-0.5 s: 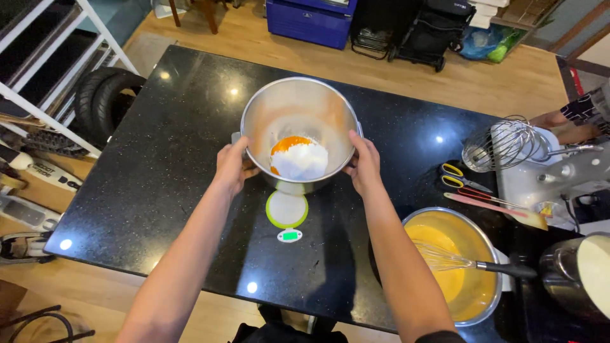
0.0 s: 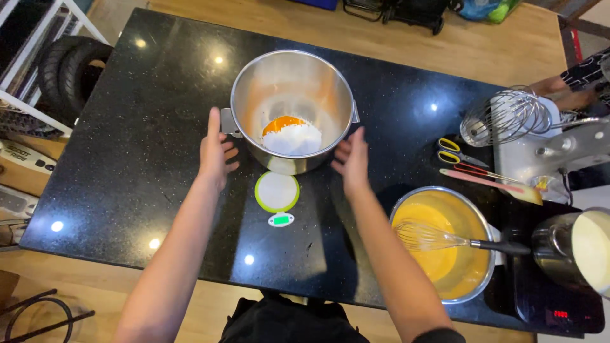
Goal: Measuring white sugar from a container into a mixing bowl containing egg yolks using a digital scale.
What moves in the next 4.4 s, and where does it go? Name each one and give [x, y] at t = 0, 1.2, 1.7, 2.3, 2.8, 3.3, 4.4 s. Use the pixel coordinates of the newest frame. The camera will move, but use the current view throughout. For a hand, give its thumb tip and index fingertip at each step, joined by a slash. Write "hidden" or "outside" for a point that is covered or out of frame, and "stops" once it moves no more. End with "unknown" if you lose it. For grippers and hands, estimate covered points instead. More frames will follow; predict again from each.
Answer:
large steel mixing bowl with yolks and sugar: [292, 110] [292, 110] [292, 110] [292, 110] [292, 110] [292, 110] [294, 165]
green and white digital scale: [277, 197] [277, 197] [277, 197] [275, 205] [378, 129] [410, 105] [410, 105]
steel bowl of yellow batter: [441, 245] [441, 245] [441, 245] [441, 245] [441, 245] [441, 245] [422, 214]
left hand: [222, 120]/[227, 137] [244, 220]/[238, 219] [239, 223]/[233, 222] [234, 222]/[229, 220] [245, 212]/[243, 211] [284, 203]/[283, 207] [279, 212]/[271, 218]
right hand: [357, 136]/[344, 142] [294, 252]/[290, 225] [293, 252]/[289, 224] [273, 242]/[273, 228] [354, 169]/[360, 152] [531, 298]/[525, 292] [467, 239]/[473, 222]

